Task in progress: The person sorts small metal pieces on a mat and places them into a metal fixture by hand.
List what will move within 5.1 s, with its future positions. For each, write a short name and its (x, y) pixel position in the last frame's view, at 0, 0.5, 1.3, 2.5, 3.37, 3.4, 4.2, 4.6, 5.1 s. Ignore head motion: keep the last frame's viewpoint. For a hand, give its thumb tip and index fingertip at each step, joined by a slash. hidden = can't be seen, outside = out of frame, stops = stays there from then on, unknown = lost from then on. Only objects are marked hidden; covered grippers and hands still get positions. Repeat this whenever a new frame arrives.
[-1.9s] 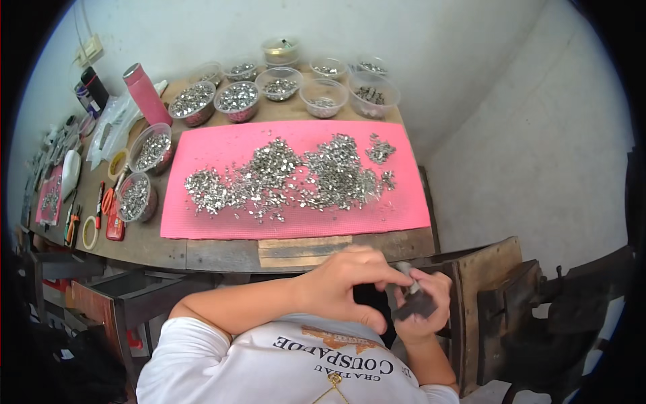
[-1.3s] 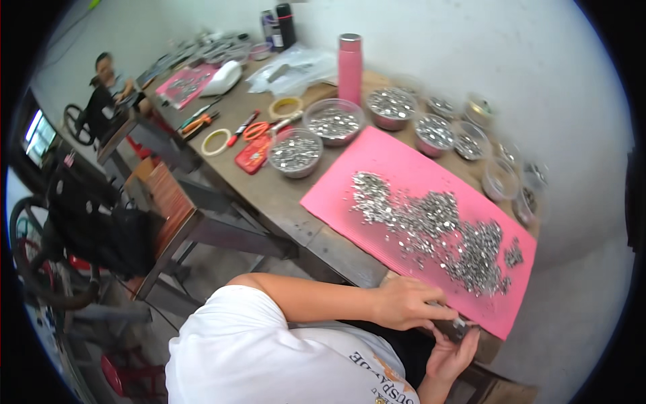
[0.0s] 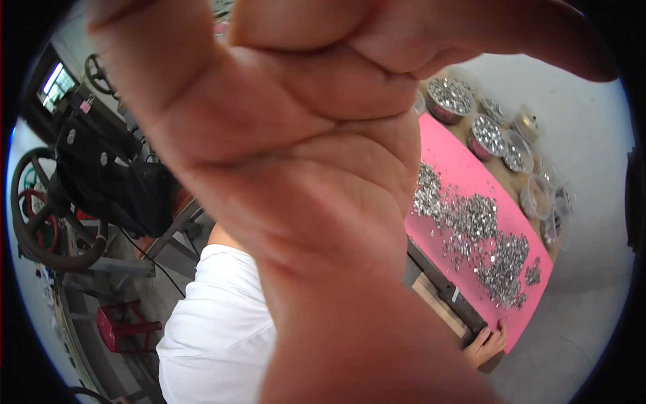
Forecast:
long dark metal fixture: (440, 284) (440, 284) (447, 295) (466, 293) stops
linked metal strip: hidden hidden (456, 309) (570, 233) hidden hidden hidden hidden hidden
left hand: (245, 240)/(212, 78) (178, 88)/(161, 12) (440, 309)/(470, 293) (453, 287)/(480, 262) (484, 224)/(489, 219) (486, 222)/(489, 217) (489, 221)/(490, 215) (451, 281)/(457, 284) (450, 277)/(454, 276)
right hand: (489, 327)/(488, 332) (486, 330)/(486, 333) (458, 324)/(472, 318) (578, 244)/(582, 240) (531, 259)/(532, 258) (531, 259)/(531, 258) (532, 255)/(533, 252) (533, 257)/(534, 257) (493, 320)/(498, 316)

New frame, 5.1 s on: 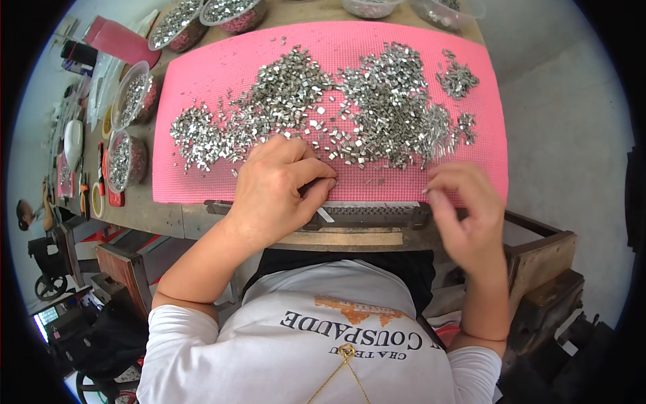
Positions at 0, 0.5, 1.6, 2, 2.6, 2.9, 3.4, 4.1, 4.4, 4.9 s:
left hand: (322, 183)/(326, 178) (350, 200)/(360, 190) (331, 120)/(330, 106) (334, 84)/(328, 82) (333, 69)/(328, 66) (341, 68)/(334, 62) (340, 65)/(336, 59) (358, 201)/(367, 192) (375, 219)/(382, 210) (372, 213)/(384, 207)
right hand: (435, 191)/(436, 185) (413, 219)/(417, 211) (416, 212)/(419, 199) (371, 134)/(375, 128) (348, 118)/(350, 119) (372, 98)/(375, 91) (432, 93)/(432, 89) (402, 220)/(406, 212) (398, 220)/(400, 205) (407, 214)/(408, 205)

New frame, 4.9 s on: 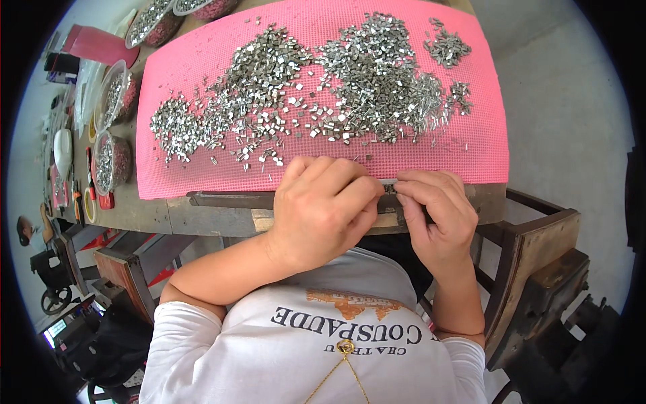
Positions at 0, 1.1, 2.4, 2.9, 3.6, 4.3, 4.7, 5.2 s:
left hand: (363, 195)/(375, 188) (209, 153)/(177, 123) (173, 166)/(167, 155) (179, 159)/(174, 156) (173, 156)/(170, 150) (172, 155)/(168, 152) (241, 192)/(234, 187) (318, 201)/(322, 192)

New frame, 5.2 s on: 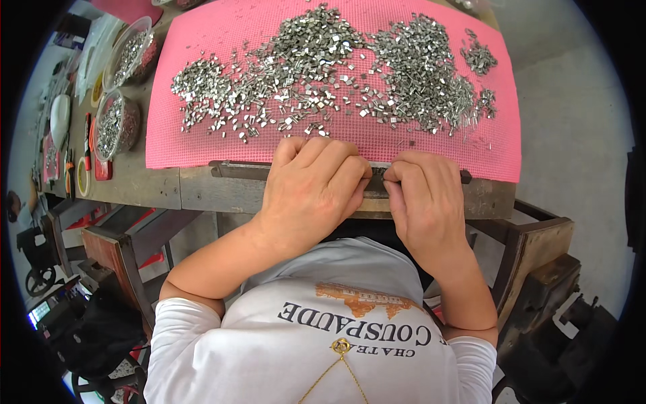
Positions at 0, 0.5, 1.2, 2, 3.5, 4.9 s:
left hand: (351, 181)/(361, 171) (356, 180)/(361, 170) (348, 180)/(358, 167) (347, 173)/(373, 148) (187, 120)/(185, 113) (193, 132)/(186, 123)
right hand: (390, 183)/(392, 172) (382, 181)/(387, 180) (383, 184)/(382, 172) (395, 180)/(391, 166) (303, 155)/(289, 144) (199, 95)/(204, 86)

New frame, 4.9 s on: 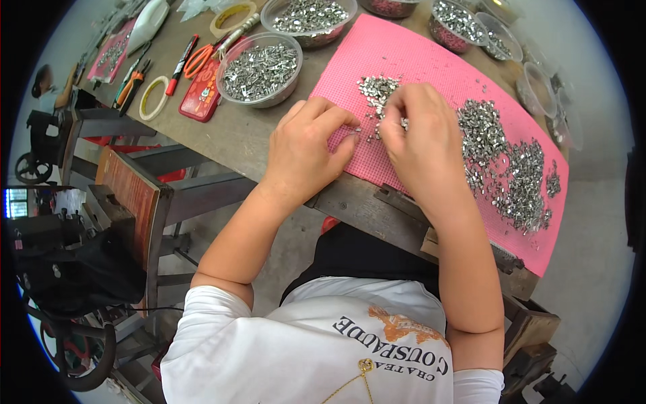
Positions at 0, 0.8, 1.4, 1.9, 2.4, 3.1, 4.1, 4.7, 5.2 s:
long dark metal fixture: (416, 212) (416, 212) (416, 212) (416, 212) (416, 212) (416, 212) (416, 212) (423, 232) (414, 242)
left hand: (349, 136)/(351, 124) (390, 154)/(393, 153) (466, 250)/(481, 247) (465, 250)/(483, 246) (465, 253)/(488, 236) (391, 170)/(401, 166) (473, 251)/(485, 250) (459, 249)/(497, 235) (415, 240)/(443, 224)
right hand: (386, 112)/(395, 108) (489, 258)/(497, 253) (481, 264)/(491, 248) (485, 261)/(493, 251) (485, 256)/(495, 250) (492, 257)/(499, 252) (508, 259)/(516, 255) (498, 264)/(509, 257) (487, 273)/(507, 260)

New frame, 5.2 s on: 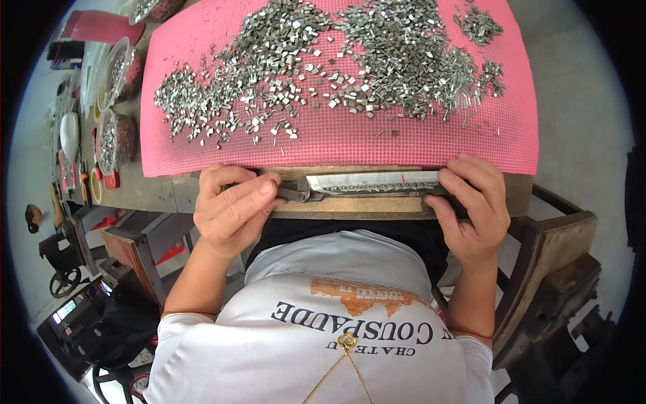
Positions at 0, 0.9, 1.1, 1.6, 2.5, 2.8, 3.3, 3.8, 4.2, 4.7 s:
long dark metal fixture: (328, 187) (324, 183) (321, 179) (304, 178) stops
left hand: (281, 197)/(272, 174) (282, 192)/(284, 173) (282, 189)/(280, 163) (265, 111)/(262, 104) (271, 126)/(268, 117) (279, 136)/(276, 122) (291, 134)/(285, 127) (290, 136)/(289, 127) (288, 135)/(287, 127) (283, 136)/(283, 128)
right hand: (427, 196)/(442, 172) (436, 195)/(445, 162) (442, 194)/(444, 155) (357, 70)/(306, 38) (349, 141)/(310, 109) (392, 158)/(358, 127) (405, 143)/(405, 130) (394, 133)/(383, 119) (406, 152)/(396, 144) (384, 130)/(375, 123)

